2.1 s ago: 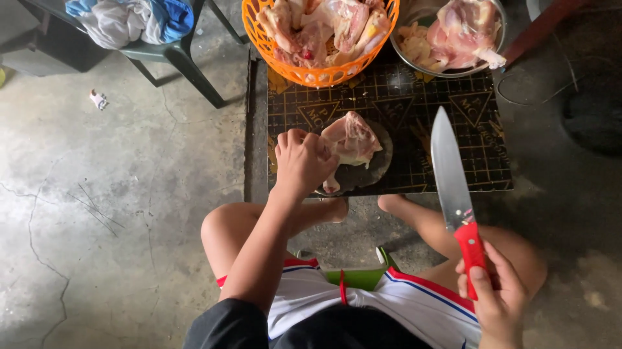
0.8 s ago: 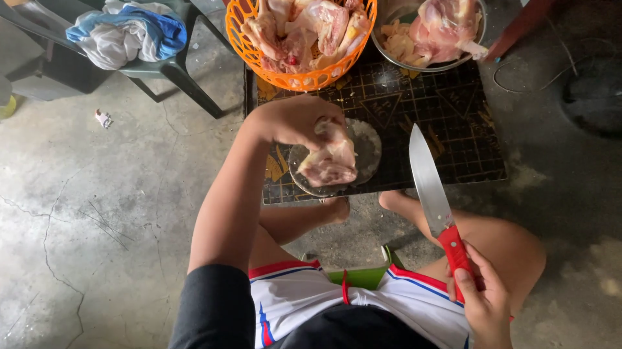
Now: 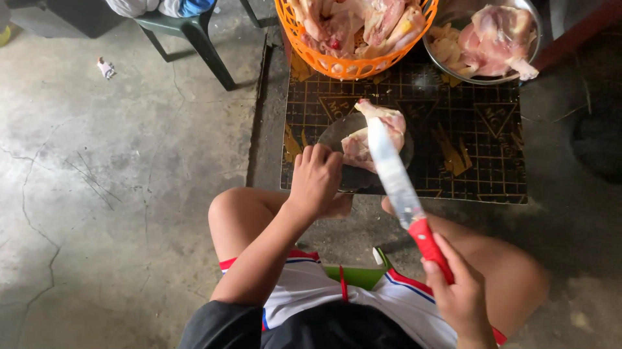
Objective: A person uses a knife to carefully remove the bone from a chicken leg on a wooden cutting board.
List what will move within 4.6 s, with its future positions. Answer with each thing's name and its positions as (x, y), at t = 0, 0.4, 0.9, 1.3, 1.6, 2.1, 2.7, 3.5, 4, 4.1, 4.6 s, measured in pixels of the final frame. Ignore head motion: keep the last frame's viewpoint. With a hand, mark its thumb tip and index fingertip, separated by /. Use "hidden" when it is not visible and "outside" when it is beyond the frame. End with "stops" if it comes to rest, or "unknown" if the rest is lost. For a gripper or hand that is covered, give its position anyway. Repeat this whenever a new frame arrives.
red-handled kitchen knife: (408, 206) (372, 204) (356, 183) (413, 234) (431, 215) (532, 237) (488, 230) (453, 214) (426, 205) (420, 199) (390, 190)
raw chicken leg quarter: (377, 139) (378, 140) (375, 140) (376, 139) (376, 141) (376, 141) (368, 147) (351, 143) (354, 143) (353, 150) (356, 148)
left hand: (334, 163)/(334, 163) (336, 163)/(330, 162) (335, 164)/(325, 169) (335, 173)/(330, 163) (349, 195)/(324, 181) (475, 37)/(493, 5) (381, 137)/(383, 125) (365, 199)/(356, 165) (380, 199)/(358, 173) (363, 156)/(374, 128) (363, 159)/(358, 123)
right hand: (430, 264)/(438, 236) (390, 254)/(391, 225) (372, 230)/(370, 204) (441, 291)/(441, 267) (444, 279)/(458, 256) (513, 306)/(542, 290) (484, 298)/(505, 277) (456, 277)/(472, 255) (434, 255)/(424, 229) (428, 250)/(423, 224) (399, 235)/(399, 203)

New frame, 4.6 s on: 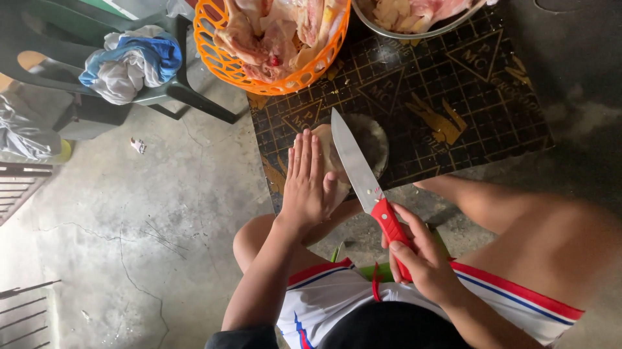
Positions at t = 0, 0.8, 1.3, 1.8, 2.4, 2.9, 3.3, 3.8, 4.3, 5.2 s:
red-handled kitchen knife: (372, 196) (365, 183) (359, 173) (345, 159) (356, 174) (354, 184) (360, 209) (358, 210) (372, 253) (472, 240)
left hand: (333, 175)/(316, 139) (332, 172)/(317, 138) (331, 172)/(316, 138) (331, 171)/(314, 136) (331, 172)/(314, 139) (328, 170)/(312, 138) (327, 171)/(312, 138) (328, 172)/(312, 138) (326, 175)/(311, 140) (344, 194)/(324, 179)
right hand: (393, 243)/(388, 204) (383, 227)/(383, 187) (380, 216)/(376, 177) (373, 202)/(364, 165) (381, 218)/(376, 178) (374, 232)/(373, 190) (378, 265)/(382, 224) (371, 262)/(375, 224) (394, 314)/(392, 269) (522, 307)/(508, 251)

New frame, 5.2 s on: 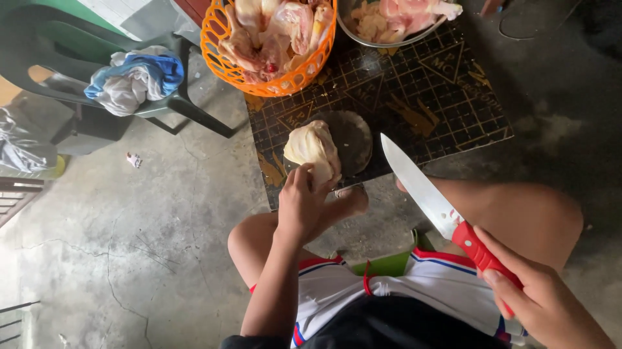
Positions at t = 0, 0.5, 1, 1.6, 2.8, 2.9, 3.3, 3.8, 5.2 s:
red-handled kitchen knife: (445, 219) (434, 208) (405, 202) (350, 190) (325, 181) (330, 197) (382, 232) (359, 190) (348, 193)
raw chicken leg quarter: (314, 153) (313, 160) (317, 151) (317, 161) (318, 160) (319, 160) (312, 161) (318, 163) (304, 167)
left hand: (331, 184)/(312, 171) (298, 183)/(296, 200) (331, 145)/(299, 142) (298, 138)/(295, 145) (299, 137)/(296, 145) (298, 136)/(294, 146) (285, 139)/(286, 150) (300, 138)/(294, 149) (281, 148)/(281, 149)
right hand: (490, 274)/(476, 227) (465, 257)/(455, 215) (428, 250)/(427, 211) (358, 241)/(364, 200) (332, 229)/(330, 191) (341, 248)/(346, 210) (419, 288)/(404, 236) (378, 241)/(377, 199) (376, 239)/(366, 203)

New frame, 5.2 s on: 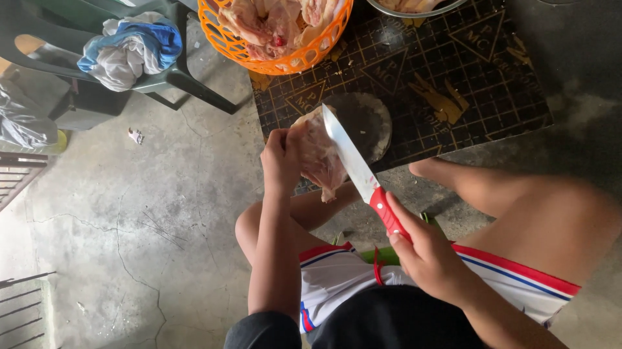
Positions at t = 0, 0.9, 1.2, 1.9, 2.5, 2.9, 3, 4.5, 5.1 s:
red-handled kitchen knife: (367, 184) (355, 169) (345, 163) (370, 141) (468, 151) (527, 153) (531, 153) (523, 151) (576, 135)
raw chicken leg quarter: (318, 153) (323, 154) (322, 154) (317, 153) (316, 155) (313, 153) (313, 154) (321, 161) outside
left hand: (293, 132)/(293, 133) (304, 138)/(296, 143) (302, 137)/(295, 144) (280, 142)/(268, 133) (306, 196)/(304, 155) (319, 224)/(322, 176) (315, 228)/(317, 180) (307, 151)/(306, 132) outside
right hand: (397, 235)/(387, 196) (390, 209)/(371, 170) (377, 203)/(360, 164) (406, 179)/(389, 141) (507, 206)/(500, 159) (556, 210)/(542, 165) (557, 212)/(539, 167) (551, 205)/(538, 167) (590, 195)/(576, 154)

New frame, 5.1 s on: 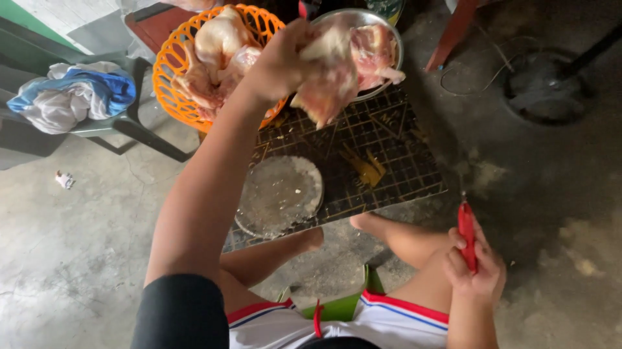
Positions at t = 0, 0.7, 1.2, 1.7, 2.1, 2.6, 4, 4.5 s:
red-handled kitchen knife: (464, 200) (444, 194) (450, 192) (439, 198) (435, 204) (419, 199) (399, 198) (400, 205)
raw chicken leg quarter: (326, 78) (356, 47) (349, 44) stops
pale skin-covered chicken piece: (220, 37) (220, 37) (220, 37) (225, 36) (223, 34) (233, 42) (225, 41) (225, 41)
left hand: (322, 69)/(319, 50) (365, 63)/(375, 47) (352, 59)/(355, 38) (245, 66)/(269, 46) (250, 75)/(264, 62) (232, 46)/(218, 51) (197, 54)/(201, 35) (236, 73)/(238, 63)
right hand: (478, 249)/(466, 214) (460, 238)/(448, 211) (467, 237)/(455, 204) (451, 218)/(438, 251) (440, 220)/(438, 256) (426, 218)/(425, 257) (422, 243)/(404, 217) (417, 226)/(409, 253)

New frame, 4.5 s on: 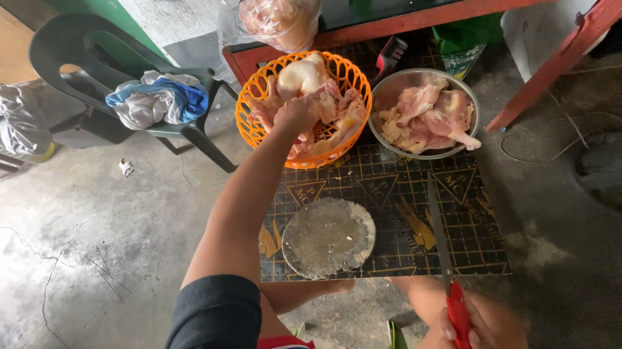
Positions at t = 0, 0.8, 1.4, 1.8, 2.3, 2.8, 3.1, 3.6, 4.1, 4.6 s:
red-handled kitchen knife: (448, 271) (458, 273) (460, 269) (460, 274) (403, 274) (369, 277) (370, 276) (376, 286) (374, 293) (351, 284)
raw chicken leg quarter: (324, 103) (319, 100) (324, 228) (334, 235) (331, 229) (318, 242) (321, 237) (324, 235) (322, 238) (320, 240)
left hand: (309, 111)/(311, 101) (297, 99)/(304, 85) (295, 203)/(303, 177) (323, 212)/(324, 190) (333, 242)/(330, 230) (311, 246)/(321, 228) (320, 258)/(320, 245) (341, 260)/(329, 231) (322, 238)/(318, 244) (322, 244)/(319, 250)
right hand: (465, 301)/(451, 328) (477, 329)/(465, 288) (478, 325)/(470, 284) (479, 329)/(474, 288) (417, 335)/(425, 292) (379, 331)/(385, 291) (381, 333)/(386, 293) (390, 344)/(395, 301) outside/(392, 310) (354, 340)/(366, 300)

